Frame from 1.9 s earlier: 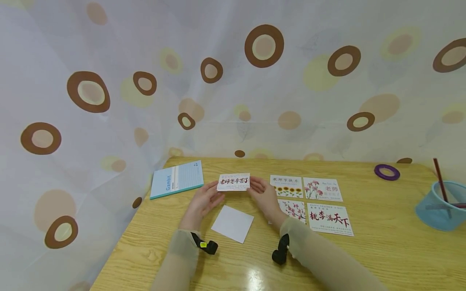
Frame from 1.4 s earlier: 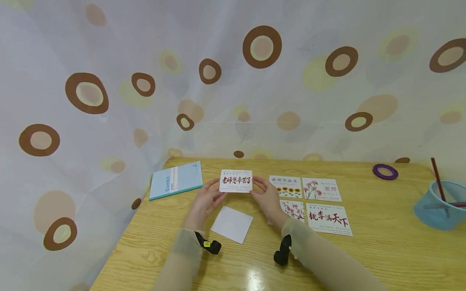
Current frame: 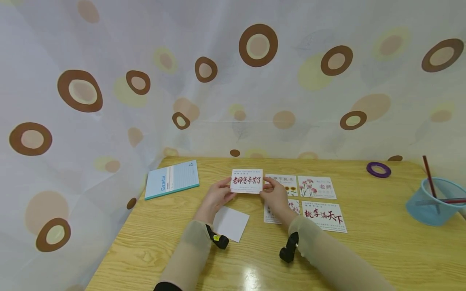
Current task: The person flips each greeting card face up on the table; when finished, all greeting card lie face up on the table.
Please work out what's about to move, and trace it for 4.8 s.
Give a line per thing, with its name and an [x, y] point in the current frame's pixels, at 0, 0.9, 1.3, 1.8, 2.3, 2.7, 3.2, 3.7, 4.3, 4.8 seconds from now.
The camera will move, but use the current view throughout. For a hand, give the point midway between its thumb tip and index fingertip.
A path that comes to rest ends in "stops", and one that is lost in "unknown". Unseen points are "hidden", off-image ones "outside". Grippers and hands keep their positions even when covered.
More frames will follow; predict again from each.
left hand: [237, 182] [236, 183] [236, 183] [236, 182] [236, 182] [233, 182] [229, 184] [226, 188] [222, 192] [218, 197]
right hand: [267, 183] [267, 185] [268, 185] [269, 186] [268, 186] [268, 186] [266, 188] [262, 192] [259, 202] [256, 213]

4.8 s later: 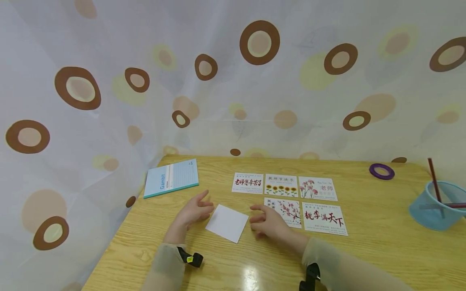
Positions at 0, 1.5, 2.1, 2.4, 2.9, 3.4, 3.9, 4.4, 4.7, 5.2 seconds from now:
white greeting card with red calligraphy 桃李满天下: [227, 223] [229, 220] [232, 217] [235, 213] [235, 210] [236, 205] [237, 202] stops
left hand: [217, 196] [219, 198] [221, 200] [224, 200] [225, 198] [225, 195] stops
right hand: [255, 214] [253, 214] [257, 209] [259, 206] [261, 203] [262, 201] [261, 198] [262, 196] [262, 199] [261, 202]

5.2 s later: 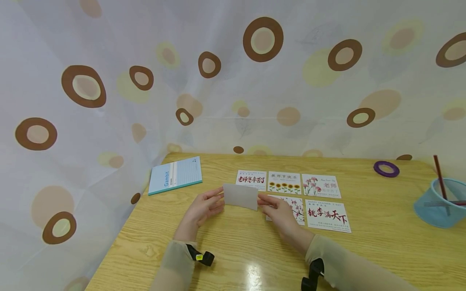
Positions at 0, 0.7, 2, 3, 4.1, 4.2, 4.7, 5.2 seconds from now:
left hand: [228, 190] [228, 191] [229, 188] [231, 191] [235, 196] [236, 197] stops

